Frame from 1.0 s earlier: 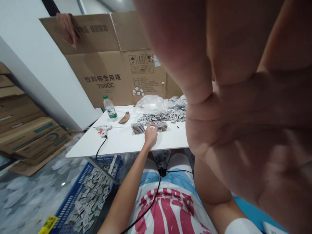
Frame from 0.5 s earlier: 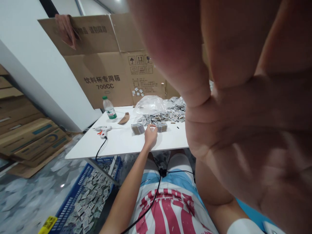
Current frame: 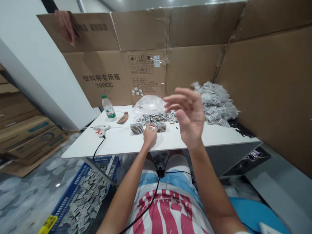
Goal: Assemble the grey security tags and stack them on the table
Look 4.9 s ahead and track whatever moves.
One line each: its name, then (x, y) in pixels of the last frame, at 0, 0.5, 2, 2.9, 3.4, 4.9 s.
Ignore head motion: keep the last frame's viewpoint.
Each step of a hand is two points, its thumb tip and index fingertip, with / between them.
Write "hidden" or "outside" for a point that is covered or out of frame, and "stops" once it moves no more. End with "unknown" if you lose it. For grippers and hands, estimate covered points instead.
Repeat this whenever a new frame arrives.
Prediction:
stack of grey security tags: (161, 127) (161, 128) (160, 128) (157, 128) (147, 127) (149, 128)
left hand: (156, 128)/(156, 127) (158, 130)/(161, 131) (151, 124)/(155, 125) (156, 125)/(158, 128) (157, 126)/(158, 128) (164, 131)/(163, 135)
right hand: (176, 111)/(173, 96) (163, 129)/(163, 131) (168, 128)/(168, 125) (160, 131)/(154, 125) (168, 126)/(165, 126) (165, 129)/(166, 132)

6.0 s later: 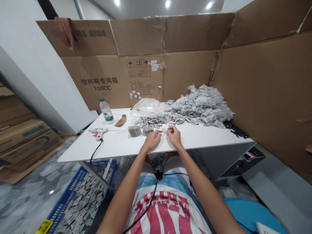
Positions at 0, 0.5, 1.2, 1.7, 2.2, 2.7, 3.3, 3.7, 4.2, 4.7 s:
grey security tag: (164, 131) (165, 131) (164, 133) (165, 136) (165, 136) (164, 137) (164, 137) (163, 137) stops
left hand: (161, 134)/(163, 133) (161, 137)/(164, 133) (163, 138)/(164, 137) stops
right hand: (169, 131)/(169, 131) (171, 130)/(171, 129) (166, 130)/(167, 130) (169, 130)/(169, 129) (169, 130)/(169, 129) (170, 130)/(169, 129) (168, 131)/(166, 131) (166, 133)/(164, 133) stops

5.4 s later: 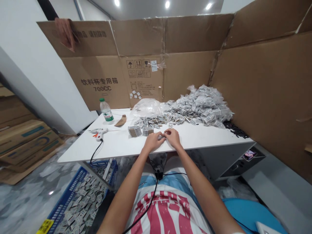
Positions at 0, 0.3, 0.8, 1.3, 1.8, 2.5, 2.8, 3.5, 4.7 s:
grey security tag: hidden hidden hidden (172, 125) (169, 127) (166, 132) (165, 134) (164, 133) (162, 132)
right hand: (164, 133)/(164, 133) (169, 128)/(167, 129) (169, 125)/(170, 123) (173, 123)/(174, 121) (169, 130)/(167, 123) (169, 131)/(169, 130) (170, 133)/(167, 132) (167, 137)/(164, 136) (164, 133)/(164, 135)

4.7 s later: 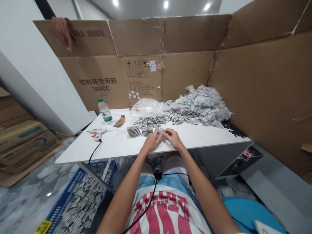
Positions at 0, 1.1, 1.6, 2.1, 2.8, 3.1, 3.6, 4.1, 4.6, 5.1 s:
right hand: (163, 133)/(163, 135) (172, 129)/(170, 129) (171, 130)/(171, 127) (169, 132)/(166, 131) (168, 134)/(163, 134) (167, 135)/(163, 133) (167, 135)/(162, 133) stops

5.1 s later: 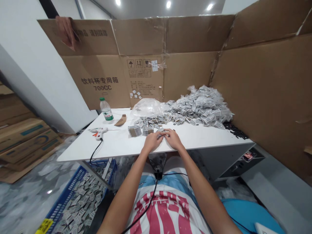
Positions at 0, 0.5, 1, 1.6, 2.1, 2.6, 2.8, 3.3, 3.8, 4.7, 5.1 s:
grey security tag: hidden hidden hidden (175, 123) (169, 132) (165, 136) (164, 136) (164, 135) (164, 137) stops
right hand: (166, 135)/(161, 134) (174, 125)/(173, 123) (174, 124)/(176, 122) (175, 123)/(174, 118) (172, 132)/(171, 129) (172, 138)/(168, 137) (171, 137)/(166, 138) (168, 135)/(166, 134) (167, 135)/(167, 136) (169, 134)/(169, 135) (169, 135)/(166, 135)

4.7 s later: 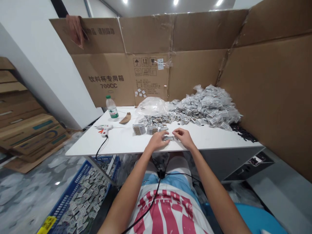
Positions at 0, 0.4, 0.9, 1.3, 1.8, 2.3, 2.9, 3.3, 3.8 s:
right hand: (173, 133)/(173, 134) (173, 134)/(170, 134) (171, 136)/(170, 136) (171, 136)/(169, 136) (170, 136)/(170, 138) (172, 129)/(171, 130) (161, 125)/(161, 126) (174, 126)/(173, 127) (176, 137)/(176, 138)

